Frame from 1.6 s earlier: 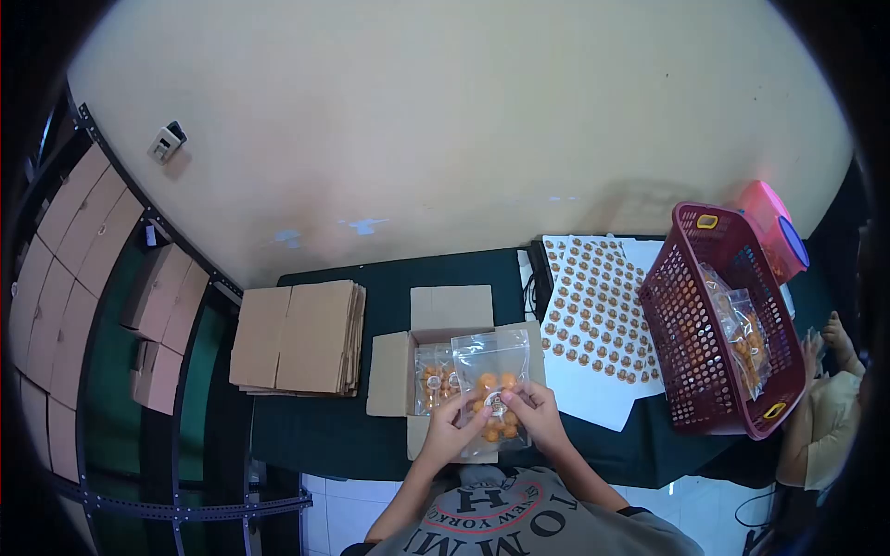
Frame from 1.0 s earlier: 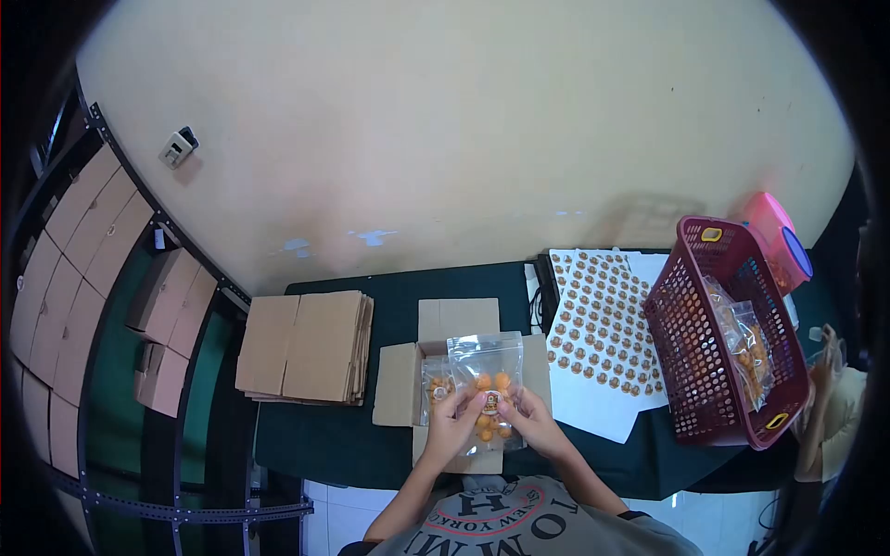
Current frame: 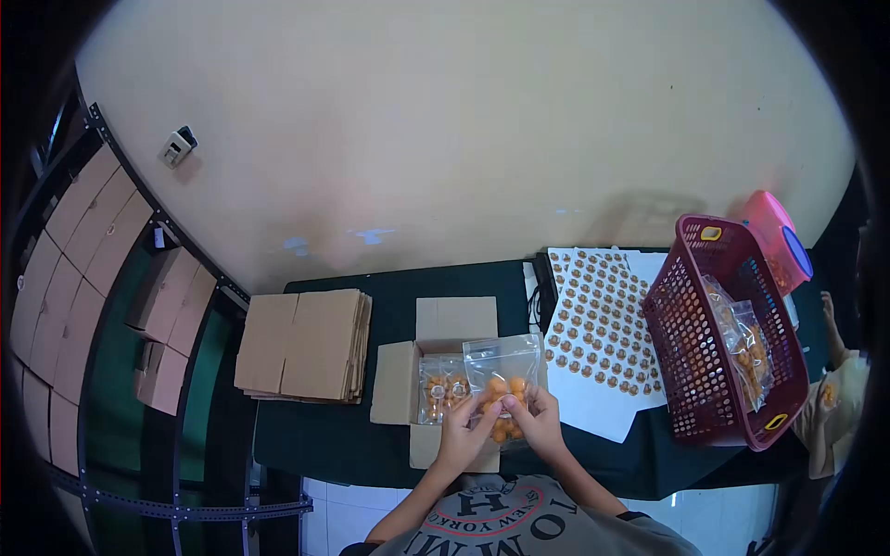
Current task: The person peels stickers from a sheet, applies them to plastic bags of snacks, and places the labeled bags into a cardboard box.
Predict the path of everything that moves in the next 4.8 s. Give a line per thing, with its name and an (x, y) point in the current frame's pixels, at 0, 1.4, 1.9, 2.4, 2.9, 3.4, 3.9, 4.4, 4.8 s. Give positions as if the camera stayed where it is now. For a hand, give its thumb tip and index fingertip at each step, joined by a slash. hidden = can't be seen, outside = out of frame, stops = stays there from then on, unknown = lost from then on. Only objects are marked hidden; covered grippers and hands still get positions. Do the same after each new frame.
small clear bag of orange snack balls: (503, 393) (500, 397) (484, 406) (481, 407) (471, 411) (465, 421) (427, 413) (445, 408) (468, 393)
left hand: (499, 409)/(495, 396) (497, 416)/(494, 396) (459, 382)/(468, 377) (452, 382)/(461, 379) (430, 379)/(441, 379) (477, 413)/(477, 412) (412, 385)/(414, 388) (431, 376)/(429, 371) (472, 412)/(471, 391)
right hand: (507, 400)/(506, 394) (515, 398)/(510, 402) (488, 425)/(488, 409) (493, 411)/(496, 408) (473, 435)/(480, 420) (487, 425)/(495, 412) (442, 432)/(456, 428) (462, 427)/(467, 427) (477, 423)/(477, 413)

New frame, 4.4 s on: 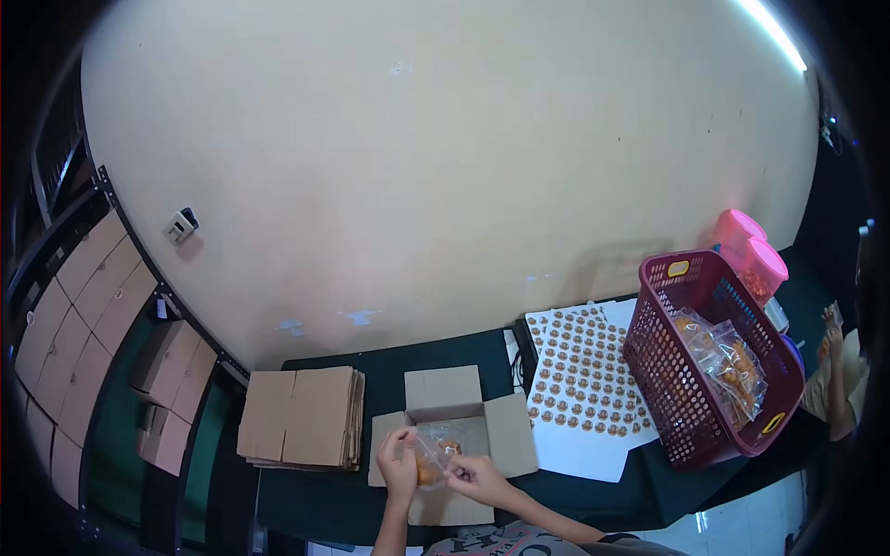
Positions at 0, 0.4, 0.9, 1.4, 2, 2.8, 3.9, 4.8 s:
small clear bag of orange snack balls: (430, 461) (449, 447) (441, 471) (391, 469) (432, 431) (455, 440) (458, 458) (468, 437)
left hand: (415, 435)/(413, 431) (454, 464)/(451, 445) (440, 455)/(439, 456) (376, 440)/(375, 447) (424, 445)/(404, 424) (440, 463)/(453, 454) (471, 495)/(476, 492) (418, 462)/(415, 452)
right hand: (446, 476)/(451, 477) (458, 471)/(459, 464) (445, 469)/(453, 462) (411, 477)/(421, 472) (463, 445)/(466, 445) (486, 468)/(488, 478) (489, 488)/(487, 497) (470, 451)/(479, 441)

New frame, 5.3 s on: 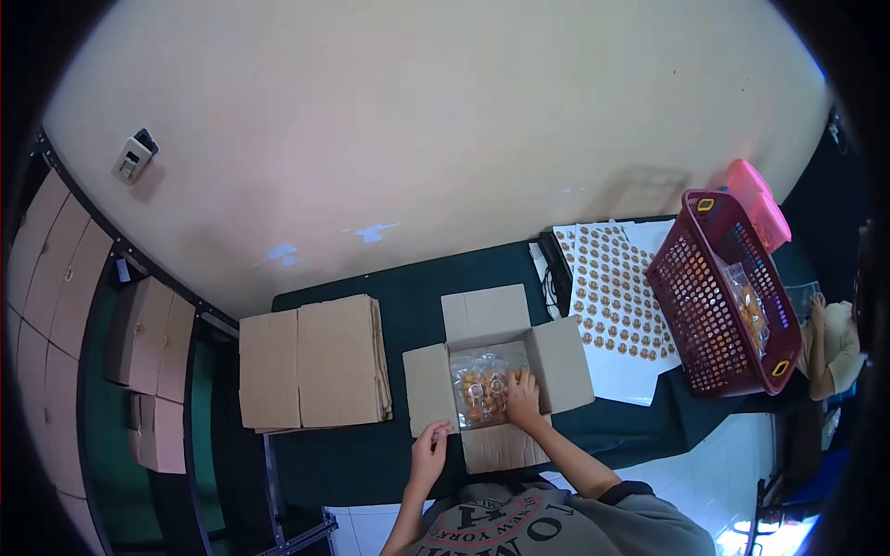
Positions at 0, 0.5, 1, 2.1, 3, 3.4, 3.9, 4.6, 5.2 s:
small clear bag of orange snack balls: (509, 381) (504, 380) (513, 373) (538, 381) stops
large clear bag of orange snacks: hidden hidden hidden hidden (734, 295) (708, 302) (745, 284) (713, 272) (713, 272)
left hand: (444, 432)/(446, 425) (487, 409)/(492, 403) (499, 411)/(493, 406) (528, 406)/(527, 397) (624, 398)/(624, 394) (628, 399)/(626, 396) (642, 397)/(641, 395) (638, 402)/(636, 399) (627, 410)/(622, 403)
right hand: (509, 392)/(510, 373) (505, 402)/(506, 376) (509, 394)/(506, 371) (625, 395)/(624, 387) (741, 306)/(741, 294) (717, 338)/(718, 317) (768, 278)/(766, 280) (718, 351)/(713, 351) (730, 338)/(729, 341)

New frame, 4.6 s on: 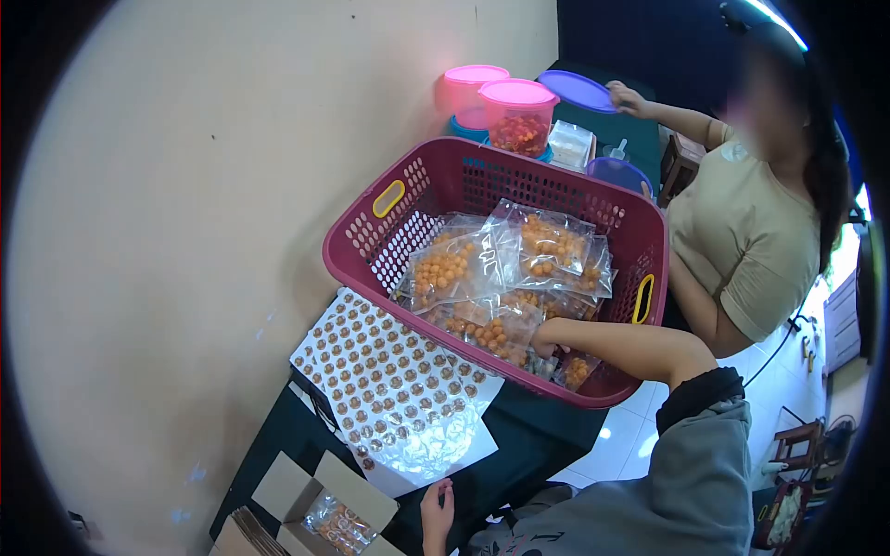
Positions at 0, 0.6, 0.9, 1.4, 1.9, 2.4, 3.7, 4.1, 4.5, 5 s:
small clear bag of orange snack balls: hidden (524, 321) (524, 321) (524, 321) (524, 306) (439, 425) (388, 470) (371, 497) (351, 527) outside
left hand: (448, 489)/(448, 483) (449, 495)/(444, 488) (452, 490)/(447, 483) (439, 500)/(432, 492) (442, 498)/(435, 491) (424, 499)/(426, 483) (398, 501)/(420, 513) (390, 523)/(407, 524) (353, 536)/(356, 524) outside
right hand: (533, 342)/(532, 339) (542, 310)/(544, 312) (555, 319)/(556, 313) (542, 308)/(544, 302) (523, 274)/(524, 271) (488, 339)/(481, 344) (425, 502)/(432, 506) (410, 521)/(420, 527) (391, 544)/(401, 544) (376, 458)/(376, 452)

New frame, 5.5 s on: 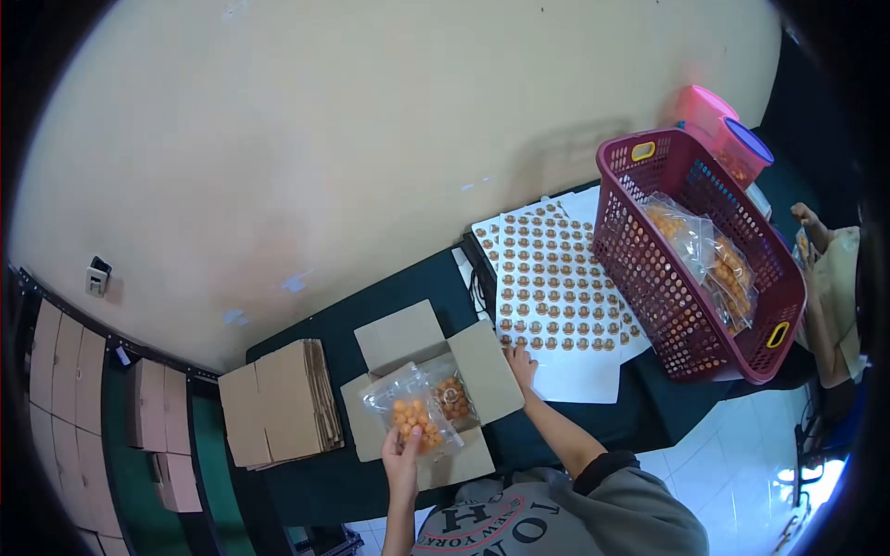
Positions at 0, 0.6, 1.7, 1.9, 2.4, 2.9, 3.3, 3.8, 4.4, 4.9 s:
small clear bag of orange snack balls: (410, 416) (421, 426) (375, 445) (386, 441) (398, 424) (398, 428) (376, 442) (376, 438) (382, 437) (394, 436)
round logo sticker: hidden hidden (407, 459) (399, 462) (402, 442) (401, 447) (385, 450) (384, 448) (392, 451) (403, 449)
left hand: (415, 431)/(414, 422) (424, 441)/(423, 430) (372, 458)/(375, 442) (382, 458)/(383, 442) (387, 434)/(393, 420) (393, 442)/(392, 426) (382, 448)/(379, 431) (378, 449)/(376, 430) (391, 459)/(386, 431) (392, 446)/(395, 433)
right hand: (505, 357)/(510, 351) (496, 354)/(502, 345) (417, 460)/(412, 445) (405, 469)/(400, 458) (409, 445)/(413, 414) (403, 450)/(411, 416) (386, 454)/(393, 424) (385, 456)/(392, 433) (392, 459)/(393, 436) (402, 463)/(405, 439)

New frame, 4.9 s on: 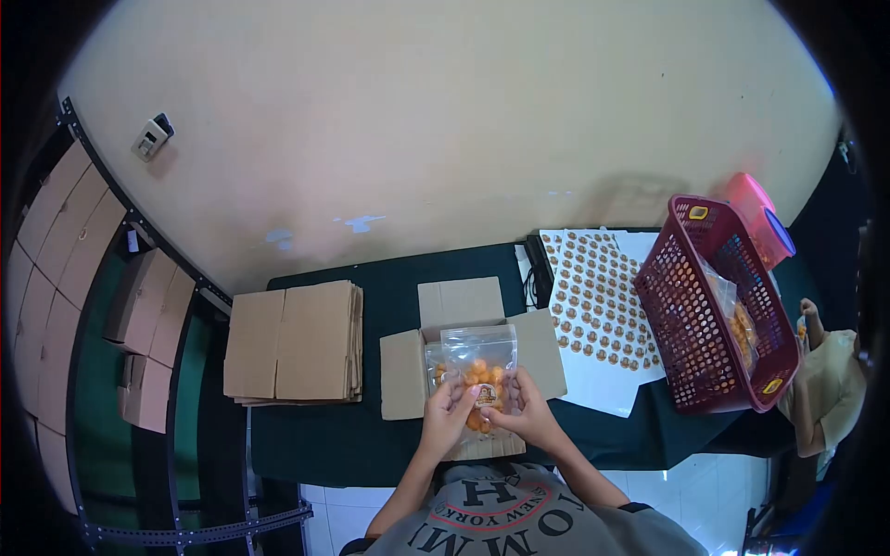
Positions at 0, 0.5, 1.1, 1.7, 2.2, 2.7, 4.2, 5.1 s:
small clear bag of orange snack balls: (481, 381) (488, 379) (486, 378) (488, 379) (483, 379) (472, 377) (471, 369) (464, 369)
round logo sticker: (487, 396) (490, 395) (489, 392) (487, 390) (485, 391) (475, 390) (473, 383) (470, 390)
left hand: (474, 392)/(475, 381) (484, 399)/(478, 370) (479, 390)/(477, 373) (478, 387)/(475, 370) (471, 389)/(466, 370) (460, 389)/(457, 375) (461, 382)/(456, 362) (434, 360)/(437, 351)
right hand: (486, 409)/(497, 385) (503, 393)/(505, 379) (496, 386)/(495, 374) (494, 385)/(492, 371) (500, 380)/(491, 372) (487, 387)/(478, 370) (480, 383)/(476, 368) (469, 392)/(472, 374)

